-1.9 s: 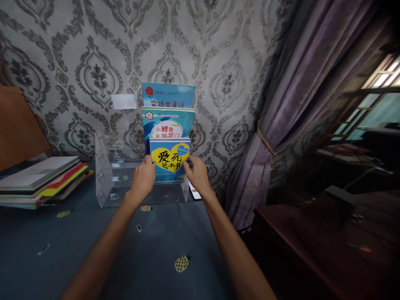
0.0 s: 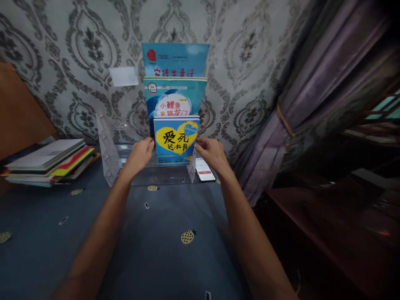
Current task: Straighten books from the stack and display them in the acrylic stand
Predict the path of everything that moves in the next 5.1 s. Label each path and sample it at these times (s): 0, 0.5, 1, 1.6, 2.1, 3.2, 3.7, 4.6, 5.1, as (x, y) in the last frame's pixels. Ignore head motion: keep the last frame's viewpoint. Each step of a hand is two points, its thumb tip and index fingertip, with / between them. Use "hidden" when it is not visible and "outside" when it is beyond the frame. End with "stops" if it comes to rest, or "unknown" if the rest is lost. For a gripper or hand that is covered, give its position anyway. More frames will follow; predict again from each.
thin white booklet: (47, 153) (47, 153) (47, 153) (47, 153) (47, 153) (47, 153) (47, 153) (47, 153) (59, 149)
left hand: (153, 142)/(156, 146) (148, 150)/(153, 149) (153, 151)/(156, 134) (153, 151)/(156, 133) (144, 145)/(152, 141) (151, 152)/(161, 149) (102, 131)/(106, 133) (121, 143)/(131, 147) (56, 155)/(45, 152)
right hand: (195, 145)/(192, 141) (194, 144)/(194, 138) (185, 139)/(188, 128) (184, 139)/(187, 130) (186, 139)/(189, 130) (186, 142)/(185, 136) (203, 137)/(200, 146) (158, 204)/(160, 233) (125, 217)/(125, 247)

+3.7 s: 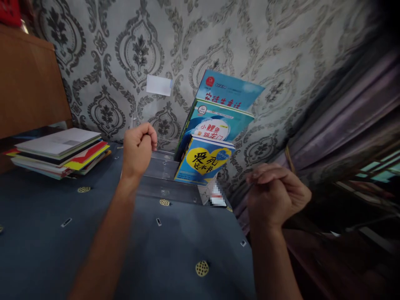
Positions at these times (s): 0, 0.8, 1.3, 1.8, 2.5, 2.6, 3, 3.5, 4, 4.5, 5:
thin white booklet: (61, 141) (61, 141) (72, 138) (66, 149) (57, 166) (60, 191) (147, 281) (159, 260) (159, 257) (164, 250) (165, 248)
left hand: (149, 140)/(155, 144) (176, 161)/(186, 167) (76, 146)/(63, 139) unknown
right hand: (261, 176)/(261, 186) (309, 282)/outside (236, 276)/outside (180, 258)/(175, 287) (178, 240)/(167, 262) (178, 237)/(163, 256) (177, 229)/(163, 241) outside (160, 290)/(151, 261) (153, 262)/(156, 230) (178, 253)/(180, 227)

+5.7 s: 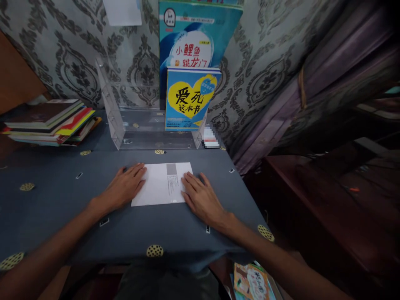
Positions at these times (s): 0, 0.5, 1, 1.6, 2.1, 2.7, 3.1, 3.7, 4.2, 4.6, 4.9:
thin white booklet: (162, 183) (163, 188) (169, 191) (169, 187) (169, 187) (170, 213) (165, 189) (163, 182) (161, 182) (165, 182) (164, 185)
left hand: (143, 180)/(146, 170) (143, 187)/(145, 180) (154, 173)/(158, 169) (161, 178)/(176, 173) (175, 241)/(193, 236) (147, 249)/(166, 238) (136, 166)/(144, 164) (165, 178)/(168, 168) (160, 180)/(160, 165) (159, 177)/(158, 165) (160, 175)/(153, 168)
right hand: (183, 192)/(179, 180) (195, 185)/(184, 181) (165, 173)/(156, 163) (186, 167)/(176, 159) (183, 170)/(176, 161) (202, 246)/(197, 224) (200, 187)/(199, 190) (178, 172)/(177, 169) (174, 179)/(176, 163) (144, 227)/(141, 204) (165, 216)/(160, 216)

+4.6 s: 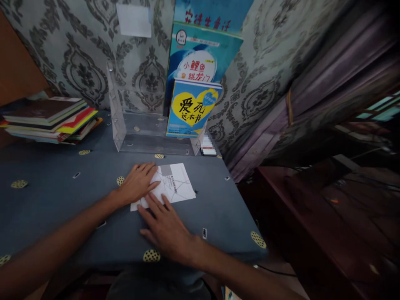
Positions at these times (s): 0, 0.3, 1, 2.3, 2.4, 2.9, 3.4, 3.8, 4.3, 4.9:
thin white booklet: (164, 186) (163, 189) (169, 184) (196, 113) (195, 115) (189, 129) stops
left hand: (158, 181)/(157, 169) (160, 179)/(153, 171) (163, 175)/(163, 175) (171, 120)/(174, 122) (172, 122)/(175, 125) (169, 130)/(170, 132) (169, 129)/(167, 132) (168, 127)/(164, 132) (168, 125)/(166, 130) (170, 124)/(173, 115)
right hand: (142, 231)/(139, 207) (164, 220)/(158, 219) (189, 193)/(188, 197) (211, 120)/(210, 122) (211, 122)/(209, 123) (208, 128)/(206, 128) (208, 127)/(207, 126) (210, 125)/(210, 125) (207, 125)/(203, 121) (207, 126)/(204, 121)

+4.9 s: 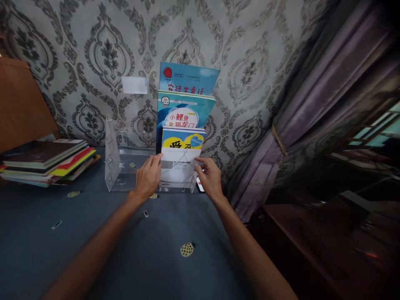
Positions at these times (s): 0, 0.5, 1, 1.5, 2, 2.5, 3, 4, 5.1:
thin white booklet: (179, 166) (179, 165) (178, 166) (178, 166) (178, 166) (179, 167) (179, 167) (180, 169) (180, 184)
left hand: (159, 164)/(163, 155) (161, 165)/(165, 154) (160, 166)/(164, 150) (159, 166)/(164, 148) (158, 167)/(163, 147) (159, 166)/(165, 150) (160, 165)/(166, 151) (161, 165)/(167, 151) (170, 166)/(173, 164)
right hand: (197, 165)/(193, 160) (198, 164)/(194, 161) (197, 165)/(193, 159) (195, 165)/(194, 148) (196, 166)/(193, 150) (199, 165)/(195, 153) (198, 163)/(194, 154) (201, 162)/(195, 156) (205, 158)/(200, 155)

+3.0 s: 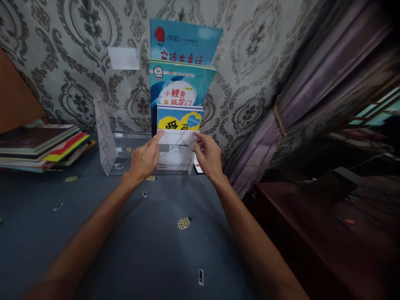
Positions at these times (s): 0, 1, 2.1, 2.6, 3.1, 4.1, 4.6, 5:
thin white booklet: (176, 148) (176, 150) (176, 163) (175, 165) (175, 151) stops
glossy purple-blue illustrated book: (36, 138) (36, 138) (36, 138) (36, 138) (36, 138) (36, 138) (21, 138) (21, 141)
left hand: (156, 147)/(162, 132) (157, 147)/(163, 132) (165, 145)/(168, 143) (154, 169)/(159, 162) (156, 148)/(154, 156) (154, 148)/(152, 149) (63, 141)/(58, 137) unknown
right hand: (195, 144)/(192, 134) (199, 142)/(193, 136) (202, 136)/(197, 134) (202, 164)/(197, 159) (193, 153)/(192, 156) (195, 153)/(194, 154) (162, 197)/(160, 201) (160, 199)/(159, 201)

